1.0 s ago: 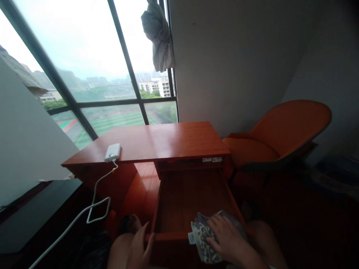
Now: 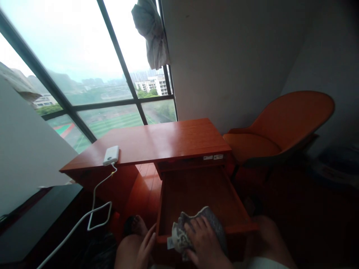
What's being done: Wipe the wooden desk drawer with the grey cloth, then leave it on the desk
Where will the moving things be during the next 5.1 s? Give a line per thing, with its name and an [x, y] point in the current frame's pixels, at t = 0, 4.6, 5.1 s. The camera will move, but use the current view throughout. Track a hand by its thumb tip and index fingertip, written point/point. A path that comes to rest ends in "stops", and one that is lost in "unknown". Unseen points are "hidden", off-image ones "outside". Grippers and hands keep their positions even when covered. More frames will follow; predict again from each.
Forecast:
grey patterned cloth: [196, 234] [230, 186] [248, 199]
right hand: [183, 256]/[183, 227] [233, 199]/[229, 187] [248, 199]/[244, 201]

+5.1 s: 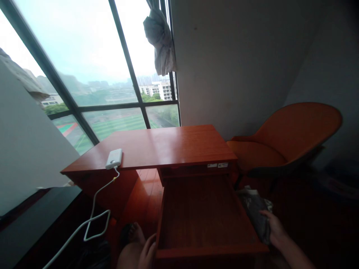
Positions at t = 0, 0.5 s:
grey patterned cloth: [256, 211] [243, 199]
right hand: [255, 212]/[252, 214] [240, 198]/[238, 203]

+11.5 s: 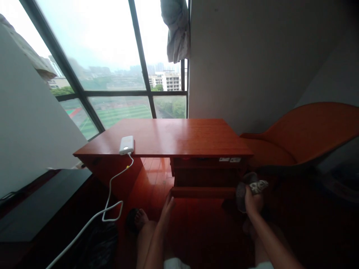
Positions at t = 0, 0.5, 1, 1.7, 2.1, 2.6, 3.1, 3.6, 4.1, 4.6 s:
grey patterned cloth: [250, 191] [190, 193] [197, 192] [247, 195] [250, 197] [247, 209] [247, 207] [230, 215] [223, 199] [224, 201]
wooden desk drawer: [209, 185] [209, 185] [209, 185] [209, 185] [210, 185] [209, 176] [209, 168] stops
left hand: [170, 196]/[170, 192] [159, 200]/[156, 195] [160, 197]/[158, 193] [178, 203]/[171, 191] [178, 201]/[169, 192] unknown
right hand: [247, 186]/[250, 189] [179, 208]/[176, 188] [190, 201]/[185, 188] [238, 201]/[235, 188] [251, 207]/[256, 198] [253, 213]/[252, 211] [253, 214]/[249, 214] [230, 227]/[228, 208] [224, 210]/[224, 204] [240, 196]/[233, 195]

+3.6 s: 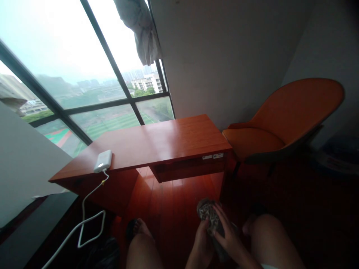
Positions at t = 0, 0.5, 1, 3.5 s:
grey patterned cloth: [211, 218] [202, 203] [203, 205] [188, 144]
left hand: [209, 218]/[216, 215] [210, 219]/[206, 205] [196, 202]/[196, 196] [208, 173]/[211, 159]
right hand: [217, 228]/[214, 208] [206, 213]/[209, 205] [220, 196]/[217, 194] [222, 235]/[218, 227]

